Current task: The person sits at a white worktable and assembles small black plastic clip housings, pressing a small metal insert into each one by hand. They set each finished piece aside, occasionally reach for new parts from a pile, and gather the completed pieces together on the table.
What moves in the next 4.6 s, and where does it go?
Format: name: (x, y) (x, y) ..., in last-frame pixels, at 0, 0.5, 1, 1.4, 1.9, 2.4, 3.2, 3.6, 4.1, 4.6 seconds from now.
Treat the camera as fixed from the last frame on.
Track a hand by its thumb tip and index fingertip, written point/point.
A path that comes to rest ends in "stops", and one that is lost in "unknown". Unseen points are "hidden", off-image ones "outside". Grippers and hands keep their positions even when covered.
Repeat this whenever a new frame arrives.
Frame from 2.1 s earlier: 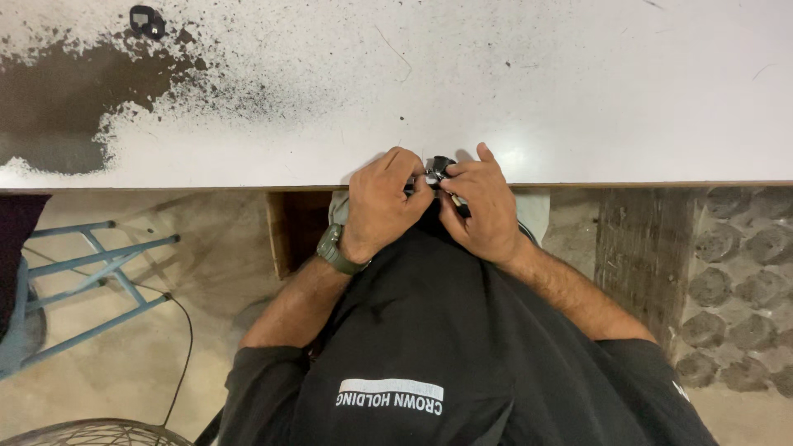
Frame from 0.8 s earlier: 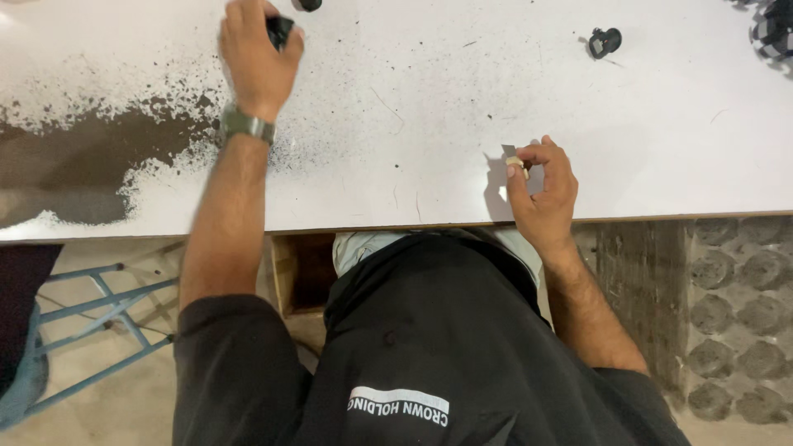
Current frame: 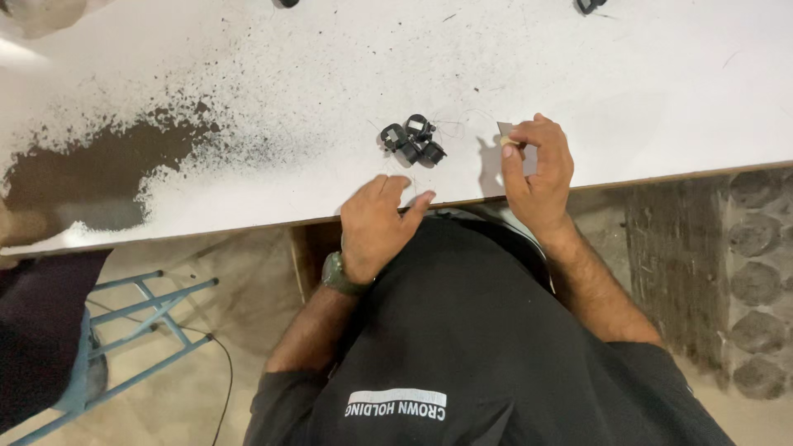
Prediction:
small blade knife: (508, 136) (507, 136) (514, 134) (452, 162) (462, 168) (463, 170) (460, 220) (462, 220) (459, 220) (459, 228)
black plastic clip housing: (430, 154) (438, 145) (443, 156) (430, 184) stops
left hand: (428, 198)/(403, 187) (460, 153)/(421, 148) (456, 162)/(437, 145) (421, 200)/(428, 166) (421, 203)/(422, 191) (427, 197)/(427, 186) (425, 199)/(423, 191) stops
right hand: (511, 148)/(515, 138) (509, 148)/(509, 141) (514, 149)/(509, 142) (444, 203)/(446, 175) (444, 199)/(456, 179) (444, 199)/(456, 180) (449, 209)/(447, 203) (448, 208)/(448, 200) (446, 210)/(445, 201) (446, 209)/(444, 209)

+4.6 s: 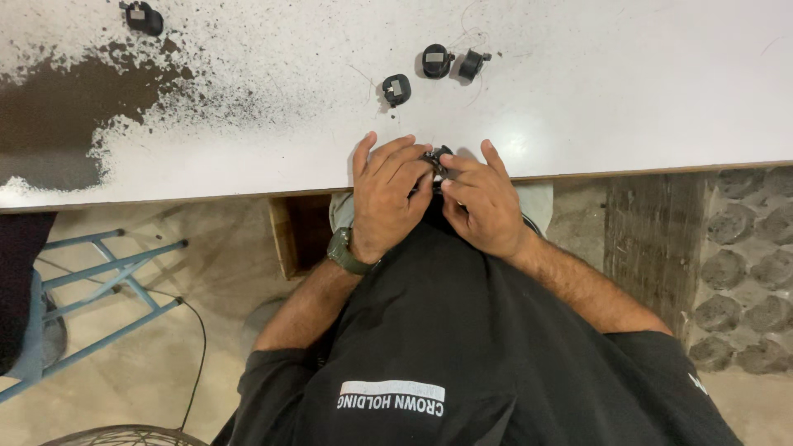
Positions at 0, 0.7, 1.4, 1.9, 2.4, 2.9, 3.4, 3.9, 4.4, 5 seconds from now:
small blade knife: (462, 207) (462, 174) (463, 140) (460, 139) (470, 200) (469, 203) (472, 193) (472, 196) (501, 128) (455, 135)
black plastic clip housing: (441, 159) (441, 156) (443, 158) (443, 162) (447, 165) (448, 166) (452, 157) (453, 158) (534, 75) (534, 75)
black plastic clip housing: (396, 89) (396, 89) (396, 89) (396, 89) (396, 89) (396, 89) (396, 89) (396, 89) (394, 87) (441, 160)
left hand: (425, 174)/(427, 169) (424, 173)/(417, 156) (417, 171)/(422, 161) (422, 168)/(417, 164) (430, 174)/(423, 170) (432, 177)/(424, 173) (437, 168)/(429, 165) (439, 169)/(432, 165) (409, 90)/(375, 95) (427, 174)/(433, 153)
right hand: (449, 186)/(449, 186) (456, 181)/(448, 175) (442, 174)/(452, 153) (445, 179)/(450, 151) (453, 189)/(456, 182) (452, 187)/(454, 184) (456, 180)/(458, 175) (458, 179)/(457, 177) (506, 144)/(499, 136) (447, 175)/(449, 148)

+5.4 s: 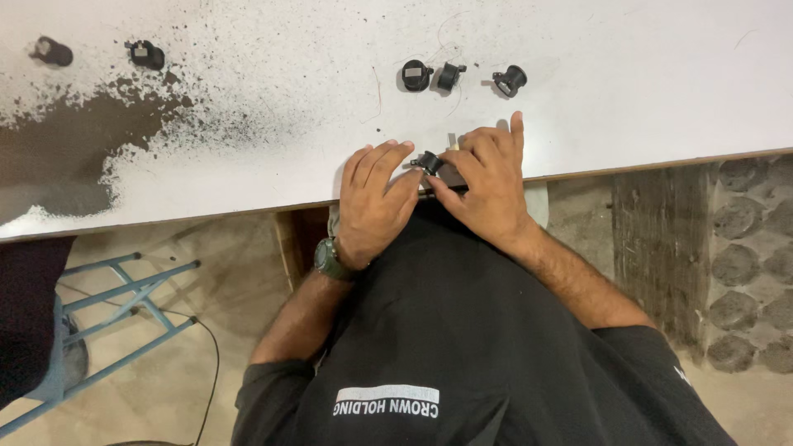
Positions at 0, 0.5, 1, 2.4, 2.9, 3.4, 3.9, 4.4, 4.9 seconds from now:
small blade knife: (454, 145) (459, 201) (455, 200) (450, 148) (439, 146) (435, 148) (438, 147) (455, 208) (454, 208)
left hand: (415, 181)/(417, 169) (418, 183)/(417, 171) (422, 181)/(420, 181) (407, 178)/(399, 150) (401, 176)/(399, 168) (410, 178)/(407, 172) (400, 180)/(394, 176) (414, 184)/(408, 181) (415, 182)/(410, 179)
right hand: (435, 181)/(447, 160) (444, 189)/(445, 180) (439, 192)/(441, 183) (443, 180)/(442, 159) (425, 178)/(432, 156) (423, 189)/(423, 161) (429, 187)/(431, 159) (440, 196)/(440, 191) (441, 191)/(438, 190)

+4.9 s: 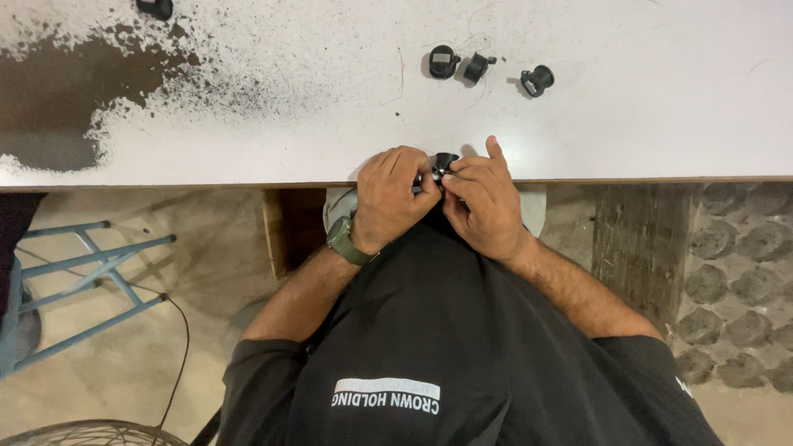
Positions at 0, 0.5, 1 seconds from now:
small blade knife: (462, 202) (465, 200) (541, 113)
black plastic clip housing: (444, 165) (449, 161) (541, 89)
left hand: (425, 172)/(422, 168) (430, 172)/(426, 166) (476, 81)/(464, 57)
right hand: (450, 185)/(449, 183) (453, 183)/(452, 179) (539, 134)/(538, 121)

